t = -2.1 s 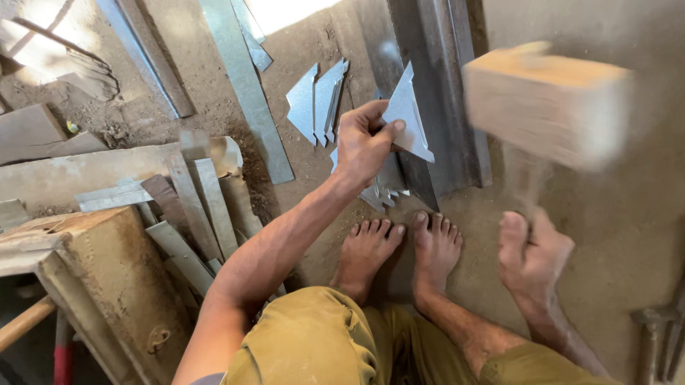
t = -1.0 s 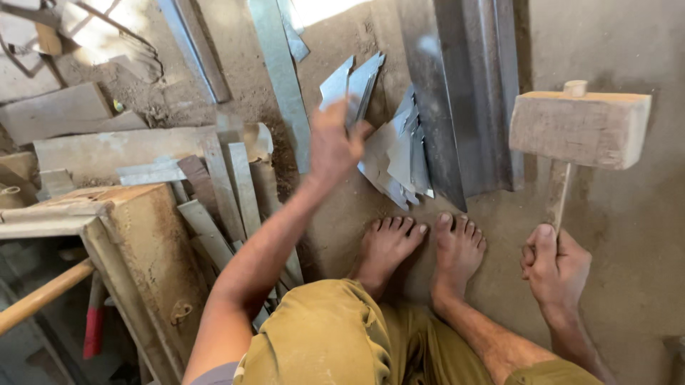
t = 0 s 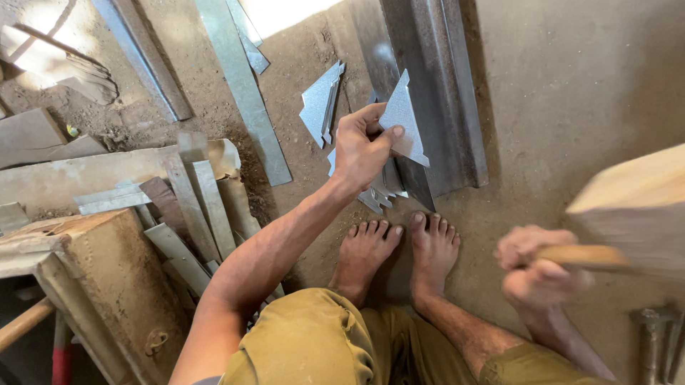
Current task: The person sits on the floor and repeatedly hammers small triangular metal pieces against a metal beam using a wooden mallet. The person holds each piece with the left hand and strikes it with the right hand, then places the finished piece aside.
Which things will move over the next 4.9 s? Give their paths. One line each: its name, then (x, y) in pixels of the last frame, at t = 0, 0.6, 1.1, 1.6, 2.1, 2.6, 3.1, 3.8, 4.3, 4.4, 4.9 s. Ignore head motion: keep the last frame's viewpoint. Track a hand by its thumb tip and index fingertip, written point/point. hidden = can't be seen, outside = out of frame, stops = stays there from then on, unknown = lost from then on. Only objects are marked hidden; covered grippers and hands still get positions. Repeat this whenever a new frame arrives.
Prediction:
wooden mallet: (640, 212) (593, 150) (470, 117) (540, 107) (506, 124) (504, 125) (498, 114) (461, 130) (588, 190) (454, 120) (541, 103)
triangular metal piece: (402, 120) (404, 121) (404, 121) (396, 152) (377, 160) hidden hidden hidden hidden hidden hidden
triangular metal piece: hidden hidden hidden hidden (312, 103) (294, 91) (401, 115) (401, 115) (403, 118) (401, 116) (401, 131)
left hand: (401, 127)/(399, 106) (401, 129)/(398, 107) (403, 128)/(402, 107) (393, 161)/(392, 140) (318, 115)/(297, 98) (283, 102)/(285, 78) (399, 122)/(401, 111) (400, 126)/(403, 111) (398, 127)/(401, 113) (401, 126)/(403, 114) (397, 139)/(394, 128)
right hand: (544, 252)/(521, 245) (516, 230)/(505, 236) (485, 219)/(490, 226) (515, 211)/(503, 235) (498, 218)/(489, 237) (497, 220)/(488, 239) (499, 220)/(492, 237) (488, 223)/(487, 234) (501, 228)/(492, 235) (487, 217)/(488, 230) (514, 209)/(504, 233)

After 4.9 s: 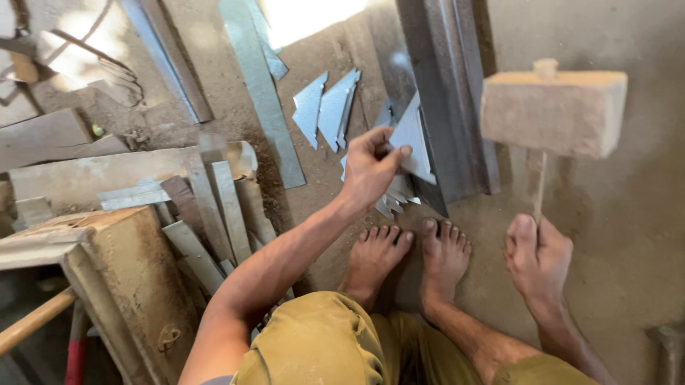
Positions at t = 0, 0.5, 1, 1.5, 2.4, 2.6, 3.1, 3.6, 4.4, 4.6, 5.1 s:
wooden mallet: (552, 113) (520, 133) (501, 135) (538, 144) (521, 116) (526, 157) (550, 127) (528, 141) (626, 213) (531, 135) (543, 186)
triangular metal piece: (412, 139) (383, 155) hidden hidden hidden hidden hidden hidden hidden hidden hidden
triangular metal piece: (309, 108) (310, 107) (414, 129) (417, 129) (418, 130) (417, 128) (409, 160) (378, 165) hidden hidden hidden
triangular metal piece: hidden hidden hidden hidden hidden hidden hidden (324, 111) (415, 126) stops
left hand: (409, 146)/(406, 135) (316, 123)/(296, 95) (413, 134)/(415, 116) (411, 137)/(410, 115) (413, 137)/(414, 119) (412, 136)/(409, 116) (407, 163)/(409, 149) (325, 124)/(309, 104) (413, 134)/(414, 115) (412, 134)/(408, 115) (412, 136)/(413, 117)
right hand: (525, 217)/(514, 242) (510, 225)/(499, 248) (503, 230)/(494, 249) (507, 235)/(503, 239) (502, 225)/(504, 231) (491, 223)/(498, 238) (522, 224)/(512, 246) (513, 230)/(504, 253) (524, 243)/(512, 248) (504, 227)/(503, 235) (490, 233)/(500, 244)

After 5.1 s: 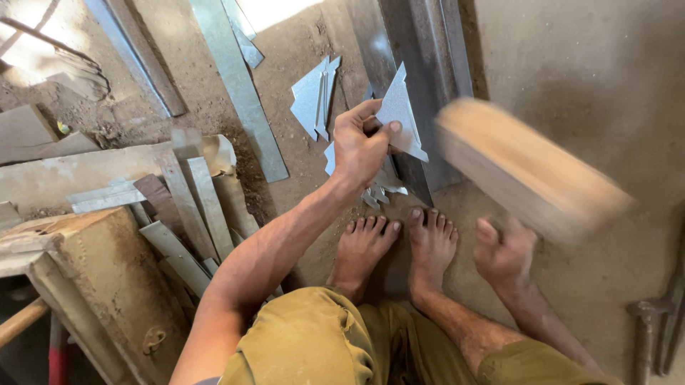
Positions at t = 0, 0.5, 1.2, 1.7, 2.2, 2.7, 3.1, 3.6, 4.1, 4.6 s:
wooden mallet: (530, 171) (584, 125) (533, 108) (500, 116) (616, 211) (474, 120) (571, 128) (458, 104) (483, 113) (479, 113)
triangular metal piece: (400, 113) (401, 115) (360, 154) hidden hidden hidden hidden hidden hidden hidden
triangular metal piece: (307, 99) (307, 99) (311, 96) (382, 115) (400, 114) (399, 116) (400, 115) (400, 116) (349, 155) hidden
left hand: (398, 123)/(399, 104) (398, 124)/(400, 106) (321, 122)/(294, 79) (376, 123)/(377, 109) (395, 122)/(400, 110) (395, 121)/(400, 109) (395, 123)/(400, 109) (396, 120)/(401, 107) (337, 127)/(319, 90) (296, 100)/(283, 87)
right hand: (478, 219)/(488, 230) (506, 214)/(494, 225) (509, 206)/(498, 231) (489, 213)/(483, 234) (524, 250)/(505, 243) (483, 216)/(488, 222) (503, 217)/(494, 224) (484, 199)/(483, 217) (481, 203)/(480, 228) (484, 208)/(481, 230)

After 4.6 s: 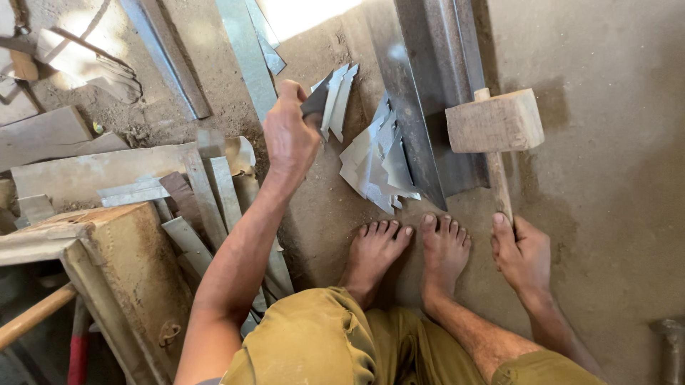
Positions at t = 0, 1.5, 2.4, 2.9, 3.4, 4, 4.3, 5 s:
wooden mallet: (493, 122) (539, 179) (514, 121) hidden hidden (497, 114) (661, 210) (510, 163)
triangular metal piece: (316, 101) (414, 121) (416, 120) hidden hidden hidden hidden hidden
triangular metal piece: hidden (325, 100) (325, 100) (338, 97) (369, 94) (411, 121) stops
left hand: (313, 107)/(302, 94) (409, 128)/(409, 111) (411, 128)/(411, 113) (336, 115)/(317, 81) (375, 107)/(355, 80) (409, 127)/(413, 117) stops
right hand: (497, 217)/(494, 239) (494, 228)/(500, 237) (497, 208)/(500, 216) unknown

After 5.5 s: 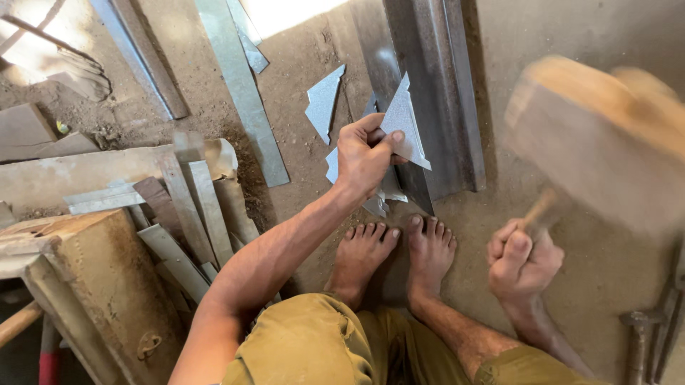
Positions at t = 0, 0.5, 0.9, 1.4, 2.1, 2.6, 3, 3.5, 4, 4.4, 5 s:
wooden mallet: (601, 144) (500, 97) (490, 131) (499, 124) (540, 149) (560, 201) (487, 114) (530, 116) (506, 130) (480, 117) (580, 155)
triangular metal piece: (404, 123) (406, 134) (383, 165) hidden hidden hidden hidden hidden hidden hidden hidden
triangular metal piece: (323, 103) (323, 103) (325, 96) (393, 126) (404, 124) (404, 124) (403, 125) (393, 148) (378, 159) hidden hidden
triangular metal piece: hidden hidden hidden (323, 101) (323, 101) (323, 101) (323, 101) (323, 101) (335, 103) (398, 123) (401, 122)
left hand: (402, 130)/(401, 116) (403, 142)/(399, 127) (330, 119)/(308, 86) (387, 136)/(388, 117) (401, 130)/(400, 110) (400, 132)/(399, 114) (401, 131)/(402, 116) (384, 143)/(378, 123) (340, 111)/(323, 84) (400, 130)/(401, 122) (399, 131)/(398, 116)
right hand: (502, 219)/(495, 232) (493, 210)/(492, 232) (493, 223)/(485, 243) (493, 220)/(483, 239) (500, 238)/(495, 242) (494, 239)/(496, 240) (489, 221)/(490, 229) (508, 216)/(498, 239) (494, 224)/(484, 243) (484, 213)/(479, 234) (507, 239)/(502, 242)

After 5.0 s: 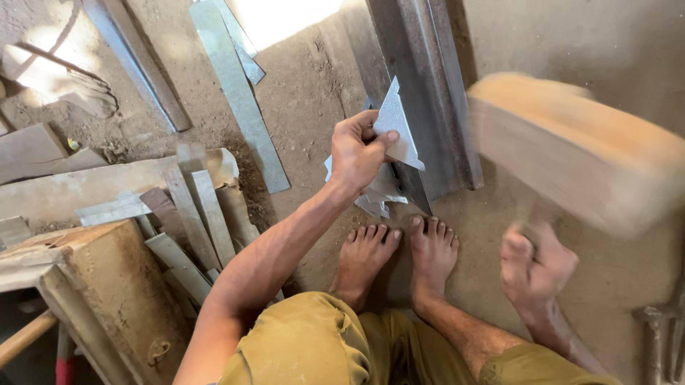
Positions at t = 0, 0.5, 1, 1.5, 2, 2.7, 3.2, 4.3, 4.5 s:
wooden mallet: (576, 150) (506, 169) (567, 130) (529, 142) (522, 150) stops
triangular metal piece: (396, 125) (396, 125) (395, 124) (395, 203) (368, 166) hidden hidden hidden hidden
pile of triangular metal pieces: (370, 186) (370, 186) (370, 186) (370, 186) (370, 186) (377, 183) (368, 181) (353, 178) (350, 182)
left hand: (395, 134)/(394, 119) (394, 133)/(394, 118) (393, 132)/(393, 120) (379, 209)/(382, 203) (352, 167)/(354, 135) (360, 182)/(388, 170) (355, 181)/(383, 168) (352, 189)/(358, 179) (351, 186)/(346, 185)
right hand: (507, 236)/(503, 239) (484, 228)/(488, 234) (486, 215)/(486, 222) (514, 206)/(523, 225) stops

